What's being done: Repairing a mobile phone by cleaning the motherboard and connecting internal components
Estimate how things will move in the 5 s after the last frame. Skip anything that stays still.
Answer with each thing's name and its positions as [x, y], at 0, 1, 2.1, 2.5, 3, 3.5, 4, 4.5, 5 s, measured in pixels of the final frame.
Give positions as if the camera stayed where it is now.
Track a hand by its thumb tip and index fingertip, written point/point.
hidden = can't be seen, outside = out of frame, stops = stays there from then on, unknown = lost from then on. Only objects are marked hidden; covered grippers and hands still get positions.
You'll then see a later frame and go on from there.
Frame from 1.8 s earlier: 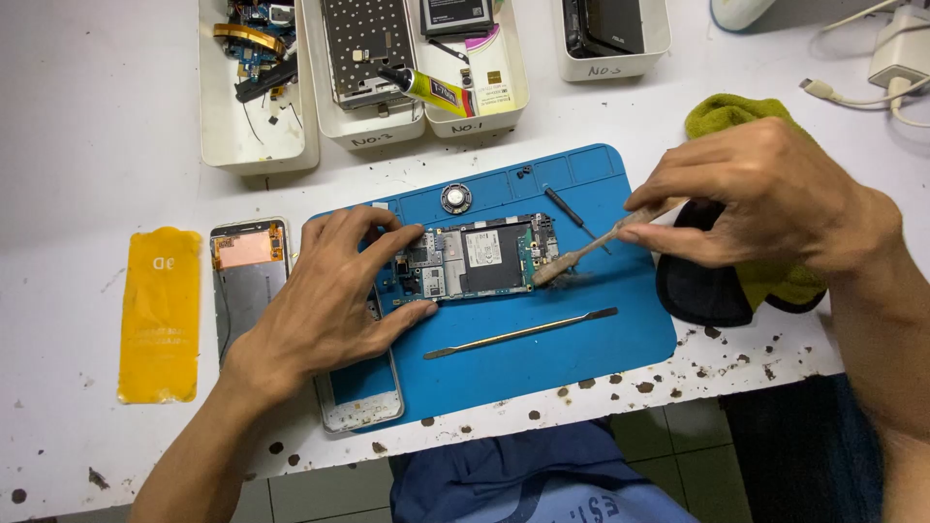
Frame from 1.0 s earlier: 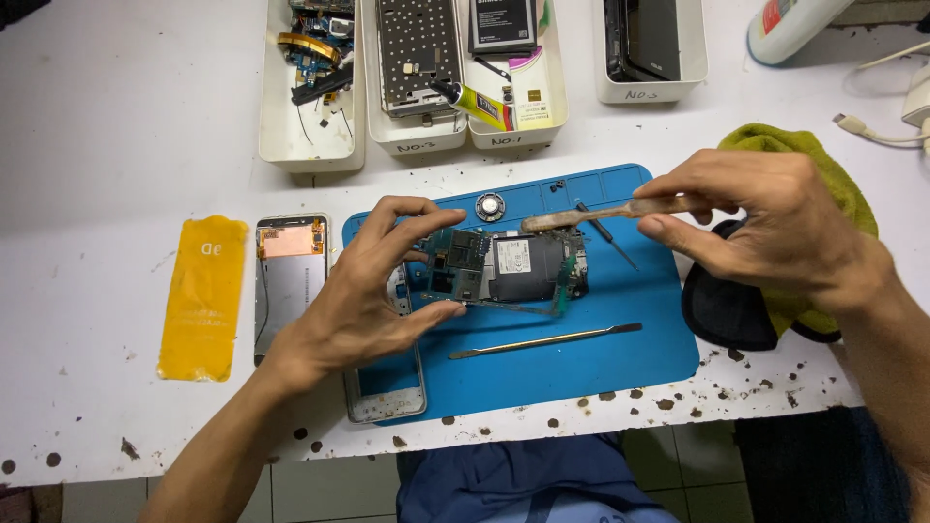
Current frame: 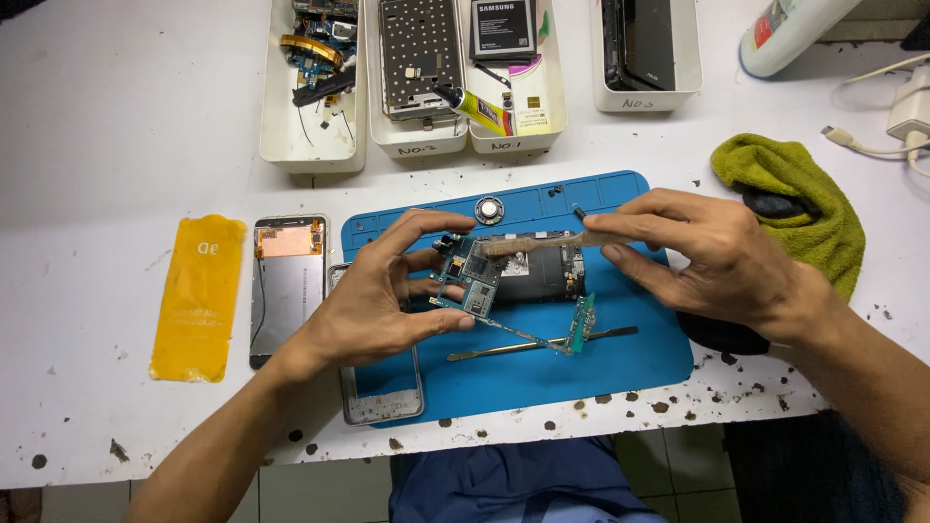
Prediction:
orange toothbrush: [570, 241] [583, 209] [588, 222] [593, 219] [586, 222] [564, 235] [554, 237] [550, 244] [584, 191]
green phone motherboard: [469, 279] [470, 271] [481, 270] [485, 270] [487, 272] [491, 278] [495, 279] [496, 281] [494, 271]
left hand: [473, 324]/[477, 230] [457, 310]/[470, 226] [456, 274]/[455, 237] [459, 276]/[457, 242] [462, 282]/[463, 244] [470, 285]/[470, 239] [472, 285]/[471, 234] [475, 284]/[470, 233] [467, 281]/[465, 229]
right hand: [608, 253]/[589, 221] [617, 226]/[598, 199] [614, 232]/[613, 203] [617, 224]/[619, 196] [612, 231]/[612, 200] [597, 244]/[589, 214] [595, 248]/[582, 217] [585, 256]/[567, 226] [623, 214]/[616, 181]

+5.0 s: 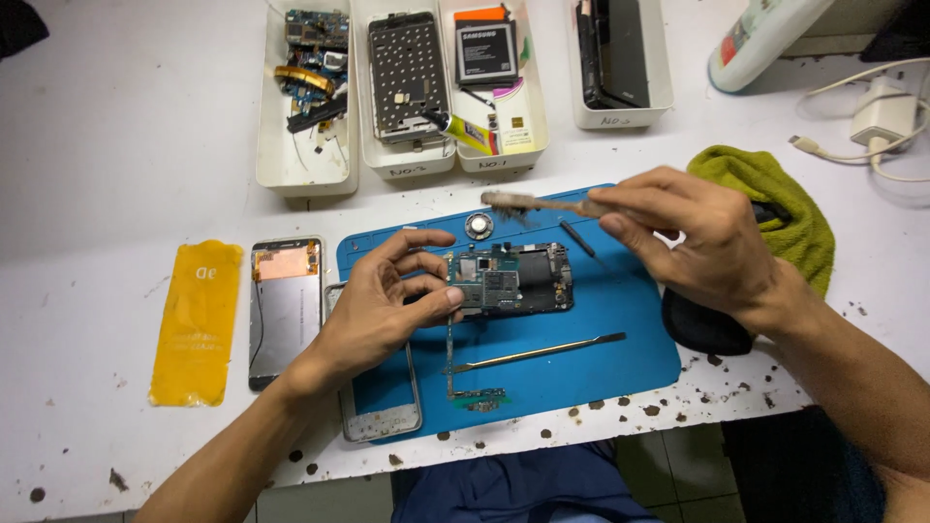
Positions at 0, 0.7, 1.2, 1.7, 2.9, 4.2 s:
orange toothbrush: [567, 206] [705, 129] [682, 154] [672, 152] stops
green phone motherboard: [485, 285] [458, 259] [449, 255] [452, 254] [477, 280] [473, 305]
white tray holding black phones: [619, 61] [619, 61] [619, 61] [612, 66] [577, 112] [577, 112]
left hand: [460, 295]/[456, 245] [433, 275]/[431, 229] [424, 269]/[420, 223] [425, 268]/[420, 222] [448, 295]/[445, 250] [458, 291]/[452, 263]
right hand: [605, 226]/[597, 196] [697, 119]/[707, 105] [677, 129]/[691, 115] [629, 122]/[621, 110] [524, 303]/[500, 255] [512, 308]/[492, 291]

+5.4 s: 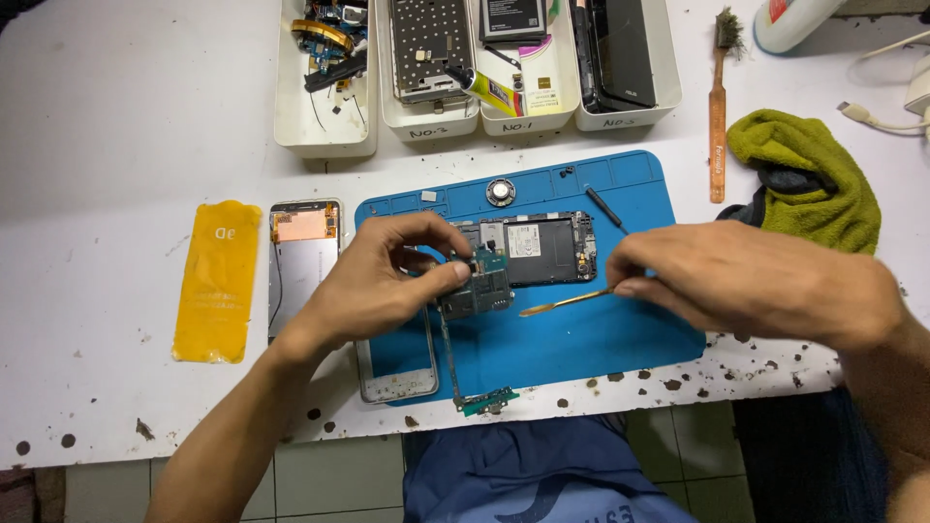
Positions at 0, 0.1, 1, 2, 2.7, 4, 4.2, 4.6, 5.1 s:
green phone motherboard: [475, 288] [491, 300] [502, 316] [511, 320] stops
metal spudger: [607, 292] [607, 273] [600, 218] [618, 218] [621, 220] [602, 223] [595, 224] [602, 216] [628, 287]
left hand: [467, 267]/[472, 260] [482, 284]/[486, 281] [499, 342]/[492, 283] [502, 350]/[493, 297] [501, 341]/[489, 288] [506, 340]/[493, 304] [505, 339]/[494, 305] [505, 341]/[493, 292] [464, 279]/[479, 251]
right hand: [628, 297]/[624, 294] [636, 277]/[614, 271] [578, 251]/[577, 235] [566, 261]/[591, 232] [562, 266]/[590, 241] [551, 255]/[581, 235] [548, 261]/[572, 236] [556, 250]/[584, 225] [628, 318]/[588, 276]

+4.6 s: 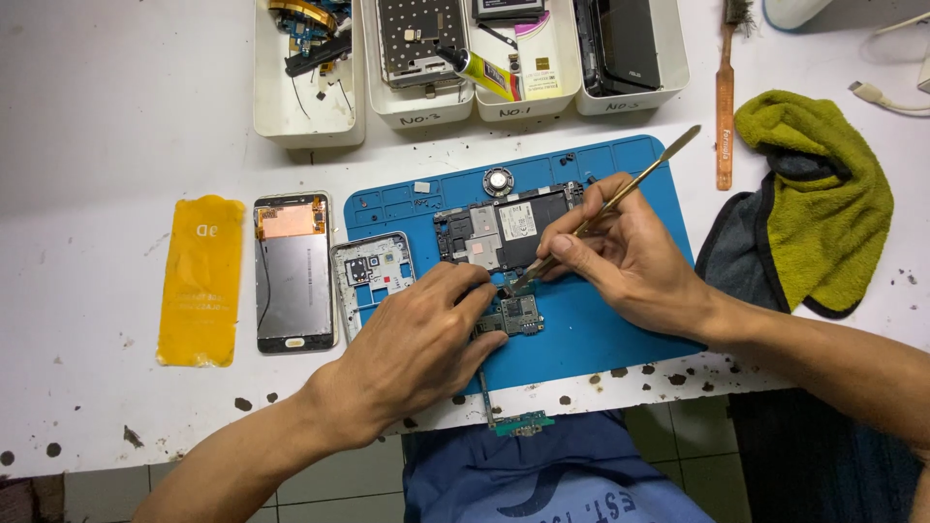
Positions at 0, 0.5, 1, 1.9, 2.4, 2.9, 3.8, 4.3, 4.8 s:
metal spudger: [604, 208] [636, 283] [644, 291] [633, 261] [637, 266] [633, 265] [588, 203] stops
left hand: [503, 338]/[490, 288] [461, 276]/[476, 247] [485, 289]/[486, 261] [494, 298]/[503, 273] [492, 299]/[503, 273] [493, 298]/[502, 273] [466, 292]/[520, 274] [473, 297]/[523, 276] [477, 292]/[520, 275]
right hand: [556, 244]/[586, 218] [632, 315]/[590, 270] [642, 308]/[623, 289] [629, 283]/[637, 284] [626, 276]/[639, 281] [616, 279]/[660, 293] [617, 219]/[636, 223] [611, 219]/[638, 218] [622, 214]/[645, 222]

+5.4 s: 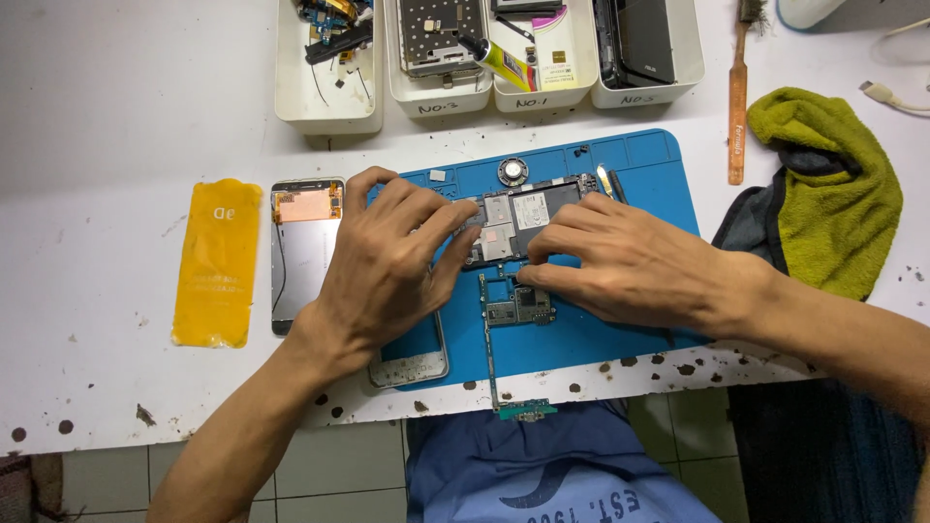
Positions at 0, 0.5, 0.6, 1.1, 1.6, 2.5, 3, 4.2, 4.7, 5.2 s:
small black camera module: [514, 279] [518, 264] [520, 261] [520, 267] [520, 270] [531, 278] [525, 276] [524, 254] stops
left hand: [477, 222]/[473, 214] [474, 244]/[499, 226] [490, 257]/[517, 231] [511, 268]/[522, 241] [507, 264]/[516, 236] [509, 278]/[538, 272] [510, 273]/[523, 272] [487, 243]/[508, 246] [515, 269]/[523, 248] [482, 231]/[508, 213]
right hand: [550, 273]/[519, 269] [525, 255]/[522, 261] [530, 260]/[528, 264] [535, 261]/[525, 267] [530, 268]/[523, 265] [531, 264]/[529, 278] [532, 270]/[536, 284] [540, 252]/[534, 262] [532, 258]/[528, 270] [532, 256]/[531, 273]

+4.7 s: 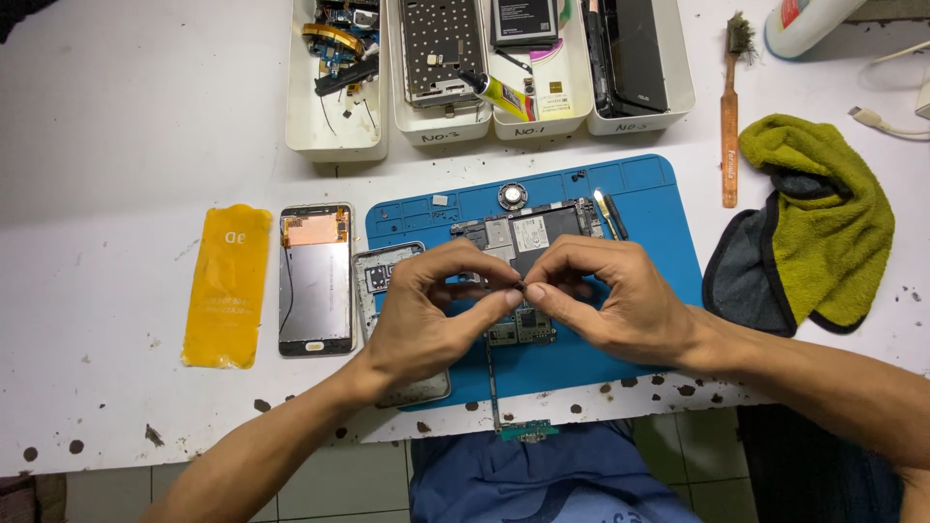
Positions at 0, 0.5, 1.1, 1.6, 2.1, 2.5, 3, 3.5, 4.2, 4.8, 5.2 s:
left hand: [516, 295]/[522, 274] [483, 258]/[508, 240] [514, 291]/[526, 280] [521, 296]/[532, 290] [516, 293]/[524, 282] [514, 291]/[527, 280] [522, 294]/[530, 283] [521, 295]/[531, 286] [520, 294]/[537, 280] [510, 281]/[525, 266] [511, 289]/[524, 281]
right hand: [531, 283]/[528, 294] [532, 281]/[531, 297] [534, 288]/[532, 301] [538, 275]/[532, 299] [545, 301]/[536, 276] [559, 300]/[583, 302] [539, 286]/[534, 296] [543, 290]/[536, 298] [555, 279]/[540, 261] [540, 292]/[542, 263] [532, 301]/[537, 272]

